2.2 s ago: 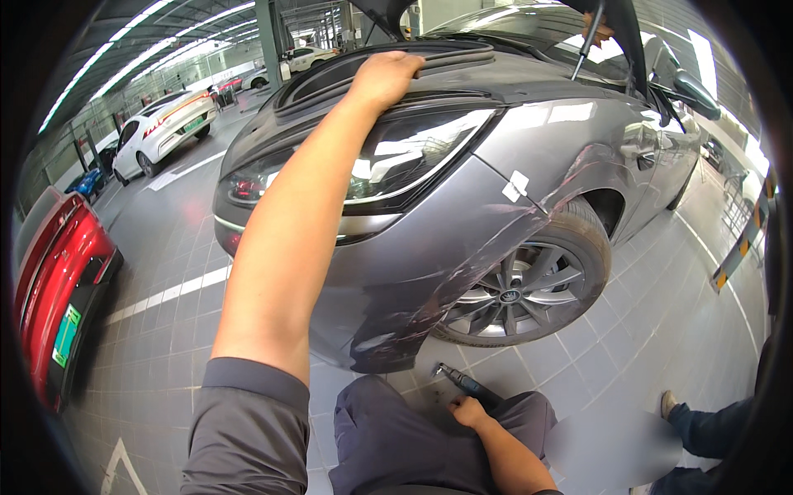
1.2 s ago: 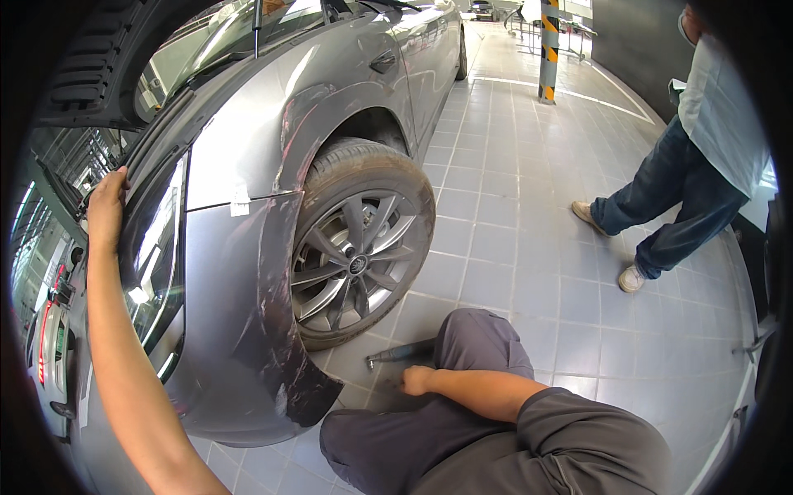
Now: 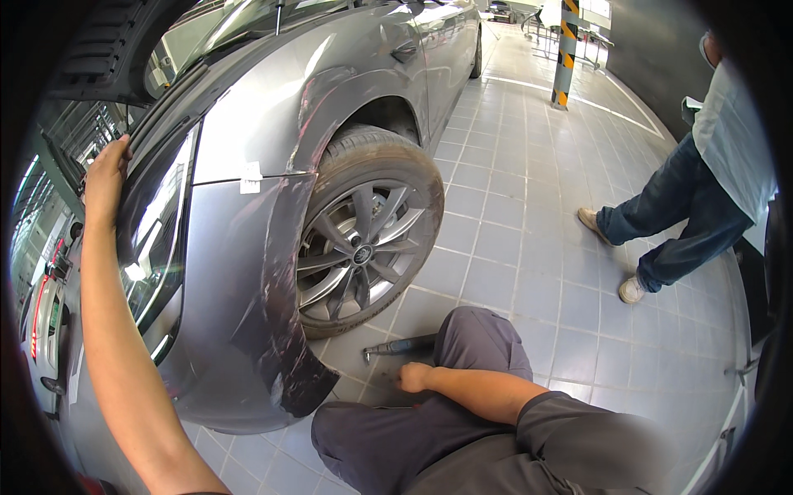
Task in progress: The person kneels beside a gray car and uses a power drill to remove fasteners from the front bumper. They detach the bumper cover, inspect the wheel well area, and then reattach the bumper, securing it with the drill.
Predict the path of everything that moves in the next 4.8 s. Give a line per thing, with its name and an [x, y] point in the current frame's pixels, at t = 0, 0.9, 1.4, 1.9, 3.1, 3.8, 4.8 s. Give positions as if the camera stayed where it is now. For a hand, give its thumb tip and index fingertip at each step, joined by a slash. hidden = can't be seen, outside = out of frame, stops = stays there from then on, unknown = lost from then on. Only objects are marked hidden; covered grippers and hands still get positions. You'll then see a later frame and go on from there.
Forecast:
left hand: [122, 137]/[126, 158] [129, 130]/[137, 141] [130, 132]/[138, 143] [127, 130]/[133, 146] [119, 140]/[124, 150] [114, 149]/[115, 167] [128, 145]/[126, 169]
right hand: [398, 384]/[402, 382] [417, 381]/[423, 378] [419, 383]/[424, 379] [416, 384]/[421, 381] [399, 386]/[405, 384] [390, 387]/[392, 384] [392, 385]/[391, 381]

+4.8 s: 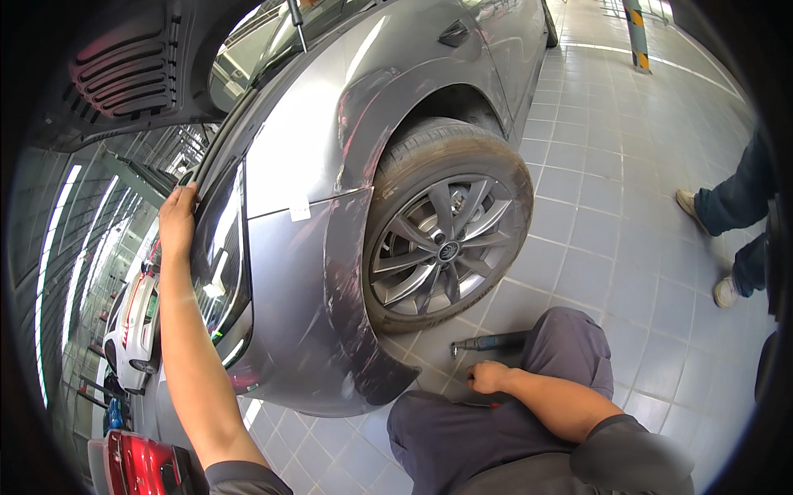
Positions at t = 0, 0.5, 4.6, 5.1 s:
teal and black cordless ratchet: [493, 342] [493, 342] [482, 390] [507, 420]
orange-handled pry tool: [494, 405] [494, 405] [500, 389] [556, 463]
right hand: [470, 383]/[471, 378] [474, 384]/[475, 378] [475, 387]/[482, 394] [501, 441]/[497, 463]

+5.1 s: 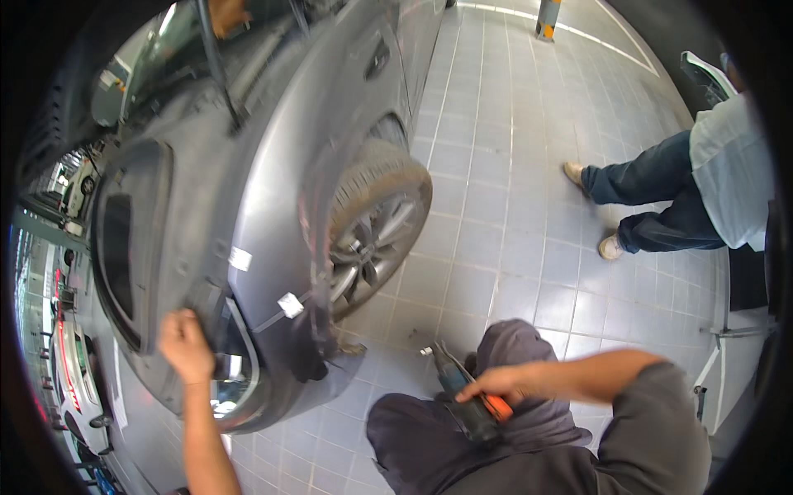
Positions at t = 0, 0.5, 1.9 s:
teal and black cordless ratchet: [461, 391] outside outside
orange-handled pry tool: [493, 402] outside hidden
left hand: [186, 311]/[190, 319] [464, 464]/[478, 474] outside
right hand: [459, 399]/[460, 411] outside unknown

